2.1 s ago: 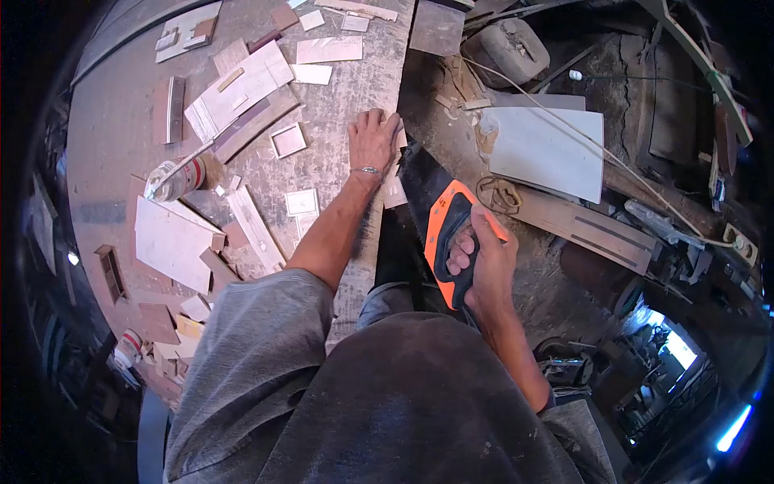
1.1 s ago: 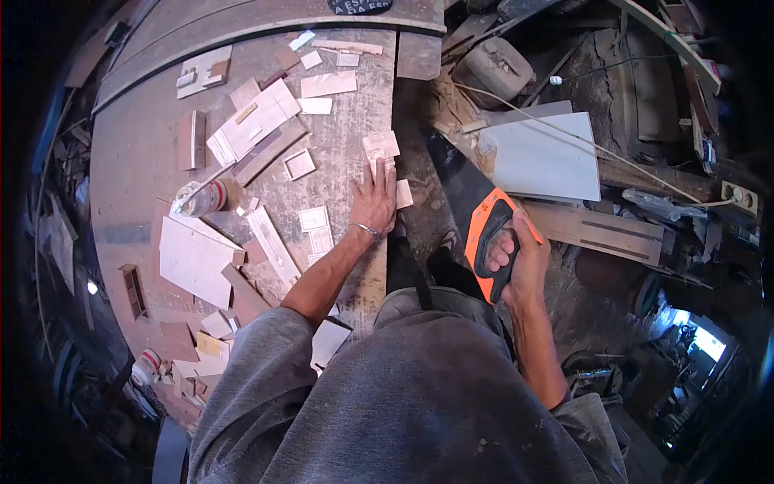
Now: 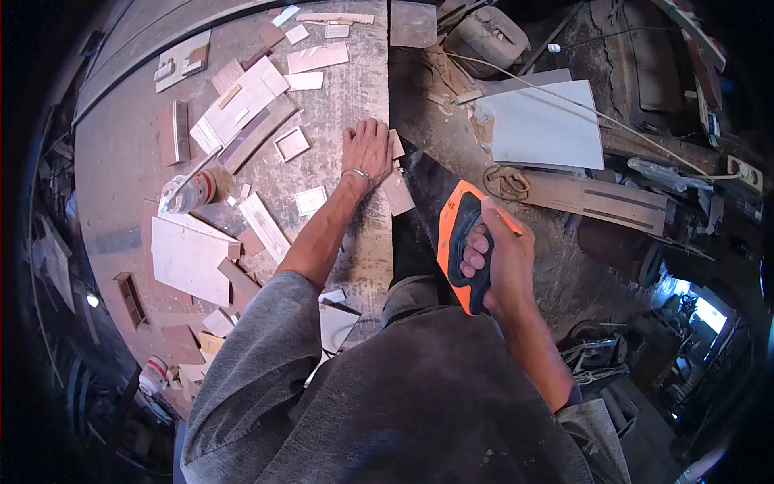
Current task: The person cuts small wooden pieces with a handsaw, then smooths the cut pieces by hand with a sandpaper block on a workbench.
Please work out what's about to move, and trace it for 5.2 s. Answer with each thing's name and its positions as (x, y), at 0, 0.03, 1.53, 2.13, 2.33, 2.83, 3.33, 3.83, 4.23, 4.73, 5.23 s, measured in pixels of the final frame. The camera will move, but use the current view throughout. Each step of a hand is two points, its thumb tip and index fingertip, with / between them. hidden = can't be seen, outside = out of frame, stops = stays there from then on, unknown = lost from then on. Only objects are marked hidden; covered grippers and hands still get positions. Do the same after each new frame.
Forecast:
orange-handled handsaw: (450, 215) (449, 214) (413, 206) (409, 192) (414, 188) (420, 188) (414, 184) (411, 182) (420, 173) (487, 188) (473, 201)
left hand: (390, 141)/(382, 132) (390, 139)/(382, 132) (393, 129)/(389, 122) (393, 130)/(389, 124) (392, 130)/(389, 123) (393, 129)/(388, 123) (392, 132)/(389, 124) (393, 132)/(388, 126) (394, 131)/(390, 123) (394, 131)/(390, 126) (401, 159)/(390, 134)
right hand: (487, 199)/(478, 215) (486, 200)/(478, 216) (442, 197)/(437, 219) (433, 170)/(430, 189) (446, 166)/(447, 188) (454, 172)/(453, 191) (448, 154)/(448, 175) (428, 154)/(428, 172) (453, 140)/(457, 153) (560, 162)/(549, 183) (525, 191)/(514, 206)

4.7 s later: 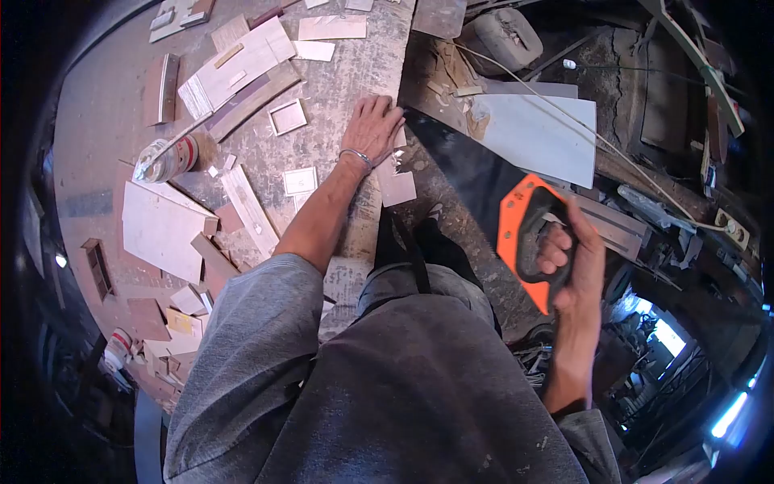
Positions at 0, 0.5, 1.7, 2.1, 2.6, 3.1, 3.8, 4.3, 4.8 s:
orange-handled handsaw: (502, 208) (481, 217) (479, 253) (463, 250) (455, 234) (449, 215) (446, 212) (445, 208) (438, 201)
left hand: (402, 121)/(398, 115) (405, 152)/(397, 123) (396, 200)/(392, 127) (385, 206)/(388, 130) unknown
right hand: (578, 199)/(564, 218) (540, 221)/(526, 233) (530, 266)/(512, 268) (530, 258)/(517, 280) (515, 231)/(508, 258) (516, 218)/(506, 232) (499, 195)/(491, 217) (491, 197)/(489, 218) (481, 187)/(480, 210)

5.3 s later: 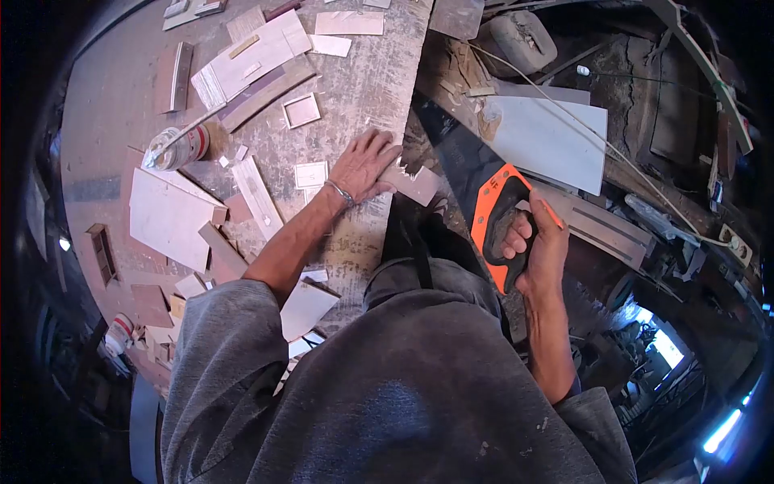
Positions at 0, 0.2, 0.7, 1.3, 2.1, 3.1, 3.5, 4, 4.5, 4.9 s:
orange-handled handsaw: (481, 191) (472, 211) (490, 230) (510, 217) (403, 135) (403, 135) (403, 135) (381, 107) (396, 117) (538, 276)
notched plywood piece: (399, 177) (402, 180) (407, 183) (331, 204) (382, 278) (426, 278) (436, 216) (361, 217) (368, 198) (392, 183)
left hand: (393, 189)/(396, 149) (395, 186)/(405, 150) (402, 183)/(423, 154) (315, 158)/(345, 141) (409, 177)/(448, 210) (454, 248)/(487, 258) (405, 211)/(427, 216) (343, 196)/(336, 187) (359, 168)/(348, 153) (400, 182)/(393, 140)
right hand: (536, 192)/(526, 207) (517, 214)/(504, 223) (521, 234)/(509, 228) (489, 284)/(527, 245) (426, 265)/(400, 240) (500, 128)/(497, 118) (464, 217)/(458, 199) (388, 186)/(390, 162) (408, 196)/(402, 174) (534, 290)/(553, 254)

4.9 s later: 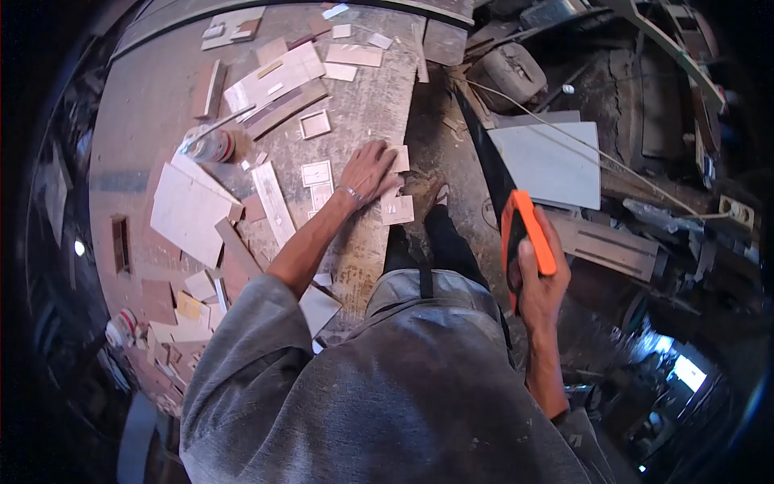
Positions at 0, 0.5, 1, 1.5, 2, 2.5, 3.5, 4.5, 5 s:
orange-handled handsaw: (508, 200) (464, 240) (406, 231) (386, 214) (413, 210) (479, 211) (406, 184) (402, 143) (413, 172)
left hand: (399, 185)/(392, 148) (389, 217)/(392, 152) (387, 219)/(392, 153) (389, 215)/(393, 152) (390, 219)/(393, 156) (386, 207)/(373, 174) (399, 201)/(388, 181) (399, 199)/(389, 177) (399, 198)/(394, 167)
right hand: (519, 243)/(534, 211) (513, 262)/(511, 244) (519, 250)/(510, 266) (464, 223)/(461, 218) (450, 211)/(450, 205) (522, 235)/(521, 223) (437, 205)/(445, 189) (444, 135)/(456, 131) (479, 189)/(485, 173)

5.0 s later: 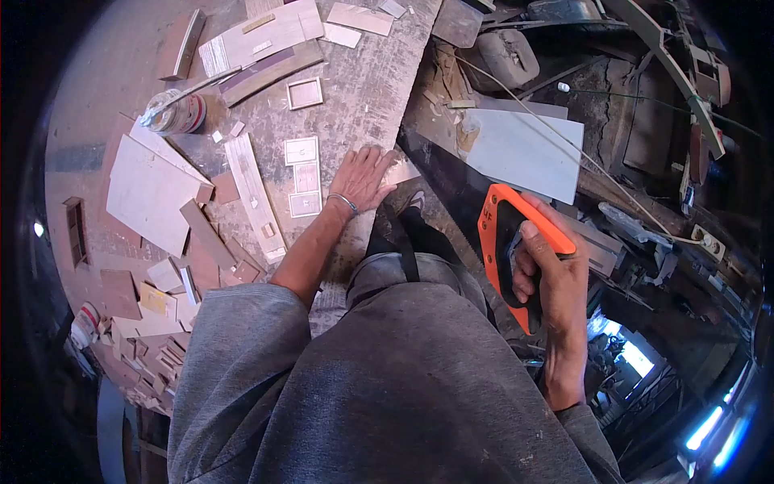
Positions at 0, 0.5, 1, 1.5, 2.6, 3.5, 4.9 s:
orange-handled handsaw: (486, 215) (477, 194) (471, 167) (459, 161) (447, 156) (430, 142) (637, 190)
notched plywood piece: (399, 171) (398, 172) (396, 173) (395, 174) (383, 156) (384, 156) (390, 157)
left hand: (393, 185)/(391, 151) (391, 186)/(404, 156) (391, 186)/(391, 157) (389, 187)/(392, 163) (381, 165)/(386, 154) (377, 169)/(385, 154) (384, 175)/(376, 165)
right hand: (524, 225)/(521, 199) (496, 180)/(494, 169) (489, 144)/(486, 142) (474, 143)/(467, 147) (462, 145)/(465, 142) (446, 126)/(449, 128) (644, 231)/(650, 192)

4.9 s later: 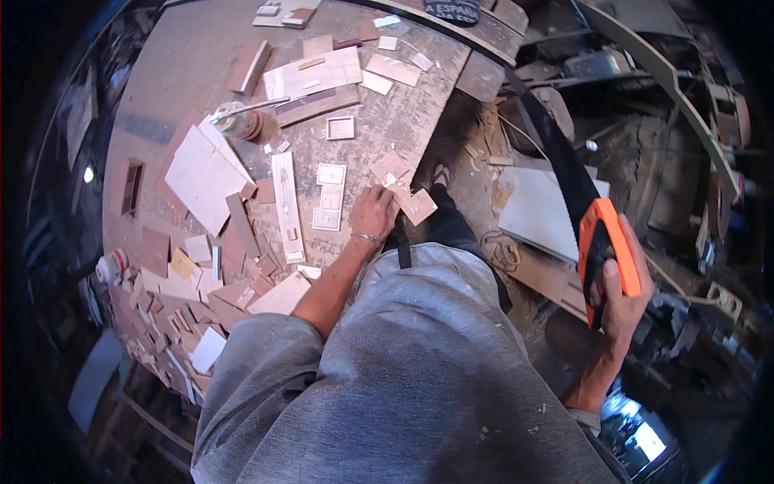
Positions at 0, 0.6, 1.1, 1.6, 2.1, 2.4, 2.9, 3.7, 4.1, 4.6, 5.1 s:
orange-handled handsaw: (583, 206) (528, 69) (418, 10) (399, 18) stops
notched plywood piece: (402, 191) (403, 171) (406, 173) (395, 189) (420, 145) (413, 132) (401, 138) (396, 138) (342, 244) (295, 282) (336, 289)
long brown sandpaper block: (243, 225) (243, 225) (243, 225) (243, 225) (243, 225) (243, 225) (243, 225) (243, 225) (243, 225) (243, 225) (260, 227)
left hand: (394, 206)/(389, 196) (392, 165)/(394, 149) (392, 184)/(397, 149) (393, 191)/(388, 186) (427, 161)/(417, 160) (428, 149)/(419, 151) (422, 145)/(414, 149) (369, 224)/(366, 228) (336, 261)/(325, 264) (299, 308)/(289, 308) (342, 315)/(333, 309)
right hand: (610, 260)/(625, 222) (572, 104)/(567, 70) (459, 71)/(432, 42) (436, 74)/(416, 52) (407, 120)/(404, 121) (415, 123)/(415, 113) (420, 136)/(406, 122) (406, 142)/(394, 135) (346, 227)/(341, 215) (257, 231)/(229, 233) (250, 226)/(244, 225)

